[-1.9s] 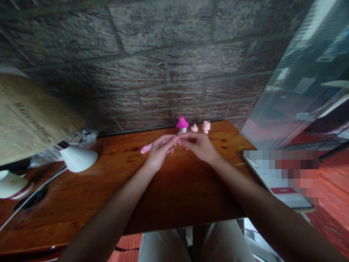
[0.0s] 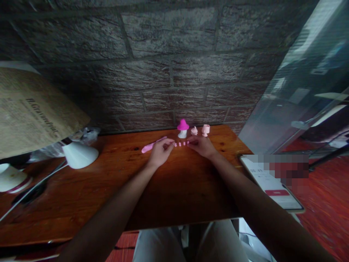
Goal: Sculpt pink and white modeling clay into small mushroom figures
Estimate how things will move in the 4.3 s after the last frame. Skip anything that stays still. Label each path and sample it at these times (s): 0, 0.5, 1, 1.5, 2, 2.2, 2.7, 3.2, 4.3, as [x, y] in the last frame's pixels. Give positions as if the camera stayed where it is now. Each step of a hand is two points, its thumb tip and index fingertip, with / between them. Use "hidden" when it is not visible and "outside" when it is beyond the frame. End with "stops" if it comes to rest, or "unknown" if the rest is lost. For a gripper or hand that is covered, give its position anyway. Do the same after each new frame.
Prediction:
magenta clay mushroom cap: [183, 125] [183, 125] [183, 125] [183, 125] [183, 125] [183, 125] [182, 124] [183, 134] [185, 138]
white clay mushroom stem: [183, 134] [183, 134] [183, 134] [183, 134] [183, 134] [183, 134] [181, 134] [181, 147] [185, 149]
left hand: [175, 143]/[176, 143] [175, 144]/[175, 142] [176, 145]/[176, 140] [176, 146]/[177, 141] [175, 146]/[176, 141] [174, 143]/[172, 138] [167, 138]/[167, 134] [168, 137]/[169, 132] [182, 153]/[180, 142]
right hand: [188, 145]/[186, 143] [189, 144]/[186, 142] [189, 144]/[187, 143] [189, 143]/[186, 141] [189, 146]/[186, 141] [193, 138]/[191, 135] [180, 125]/[182, 121] [183, 133]/[184, 130] [182, 140]/[183, 134]

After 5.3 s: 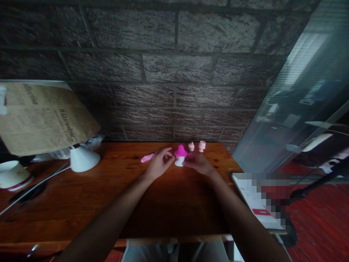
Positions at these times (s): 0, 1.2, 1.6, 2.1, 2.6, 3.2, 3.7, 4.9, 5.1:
magenta clay mushroom cap: [181, 151] [167, 135] [179, 139] [182, 140] [178, 141] [175, 137] [180, 137] [183, 137] [186, 139]
white clay mushroom stem: [179, 162] [174, 142] [178, 148] [180, 148] [179, 149] [175, 149] [177, 147] stops
left hand: [172, 158]/[173, 150] [176, 141]/[169, 133] [180, 147]/[180, 136] [184, 148]/[183, 137] [183, 149]/[179, 139] [180, 150]/[173, 141] [180, 153]/[178, 147] [180, 158]/[176, 144] [181, 157]/[178, 145]
right hand: [183, 165]/[182, 162] [199, 145]/[198, 147] [200, 145]/[199, 146] [199, 145]/[199, 147] [197, 146]/[197, 148] [181, 153]/[179, 152] [179, 155]/[178, 151] [182, 156]/[181, 151] [183, 151]/[182, 152]

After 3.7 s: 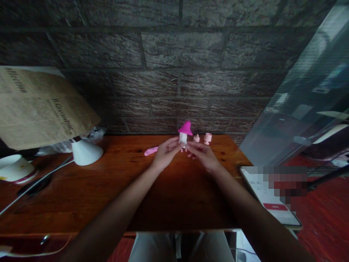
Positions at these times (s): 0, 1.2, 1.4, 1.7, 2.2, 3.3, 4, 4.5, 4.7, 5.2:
magenta clay mushroom cap: [186, 128] [189, 128] [192, 130] [195, 133] [197, 135] [199, 137] [197, 138] stops
white clay mushroom stem: [183, 139] [184, 139] [185, 140] [187, 142] [187, 143] [188, 142] [185, 147] stops
left hand: [186, 146]/[184, 139] [187, 150]/[182, 136] [187, 150]/[183, 137] [190, 154]/[187, 138] [190, 153]/[187, 140] [190, 149]/[190, 147] [182, 142]/[186, 147] [186, 145]/[187, 143] [186, 146]/[187, 144] [186, 146]/[189, 146]

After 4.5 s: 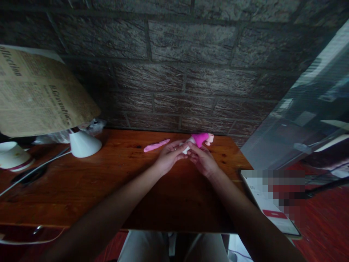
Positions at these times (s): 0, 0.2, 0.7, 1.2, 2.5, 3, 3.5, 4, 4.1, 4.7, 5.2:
magenta clay mushroom cap: [200, 139] [201, 139] [200, 140] [201, 139] [202, 137] [199, 135] [195, 134] [182, 132] [183, 132] [178, 131] [182, 133]
white clay mushroom stem: [188, 147] [186, 147] [186, 147] [187, 145] [188, 145] [189, 146] [189, 148] [184, 146] [185, 146] [181, 143] [181, 147]
left hand: [187, 144]/[188, 142] [187, 145]/[188, 143] [187, 144]/[190, 145] [190, 148]/[190, 141] [191, 150]/[189, 142] [192, 151]/[190, 141] [189, 147]/[189, 142] [184, 143]/[186, 141] [184, 142]/[186, 140] [181, 137]/[184, 139] [183, 139]/[186, 142]
right hand: [189, 143]/[189, 145] [188, 143]/[189, 145] [189, 144]/[188, 144] [189, 141]/[189, 144] [190, 141]/[195, 147] [190, 141]/[193, 147] [187, 144]/[187, 145] [189, 143]/[188, 143] [188, 144]/[187, 142] [180, 154]/[182, 137] [180, 155]/[178, 140]

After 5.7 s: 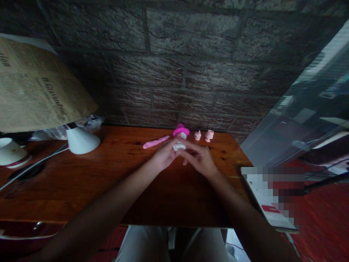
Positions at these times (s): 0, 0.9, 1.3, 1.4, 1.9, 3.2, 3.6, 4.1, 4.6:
magenta clay mushroom cap: [181, 130] [181, 131] [179, 131] [179, 131] [180, 131] [178, 135] [186, 132] [186, 131] [169, 138]
white clay mushroom stem: [180, 145] [180, 147] [179, 146] [179, 146] [179, 147] [179, 148] [187, 142] [190, 140] [189, 141]
left hand: [182, 137]/[183, 140] [183, 137]/[184, 141] [183, 137]/[183, 142] [182, 137]/[183, 142] [183, 137]/[183, 144] [182, 138]/[182, 142] [180, 133]/[183, 138] [186, 143]/[188, 135] [187, 142]/[189, 134]
right hand: [179, 154]/[176, 141] [179, 153]/[176, 148] [180, 151]/[175, 147] [180, 151]/[176, 147] [180, 151]/[175, 147] [175, 156]/[175, 139] [182, 149]/[183, 135] [184, 148]/[185, 133] [190, 140]/[184, 132]

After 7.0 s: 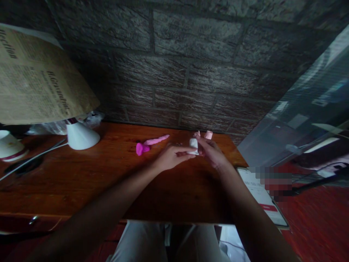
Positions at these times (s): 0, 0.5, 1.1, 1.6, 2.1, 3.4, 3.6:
left hand: [193, 157]/[196, 151] [193, 160]/[198, 153] [192, 155]/[196, 147] [193, 158]/[197, 153] [193, 153]/[191, 137] [189, 142]/[191, 147] [188, 141]/[191, 152]
right hand: [197, 135]/[198, 148] [194, 137]/[190, 144] [198, 134]/[196, 144] [196, 137]/[191, 138] [200, 134]/[197, 134] [191, 140]/[190, 138] [191, 142]/[189, 138]

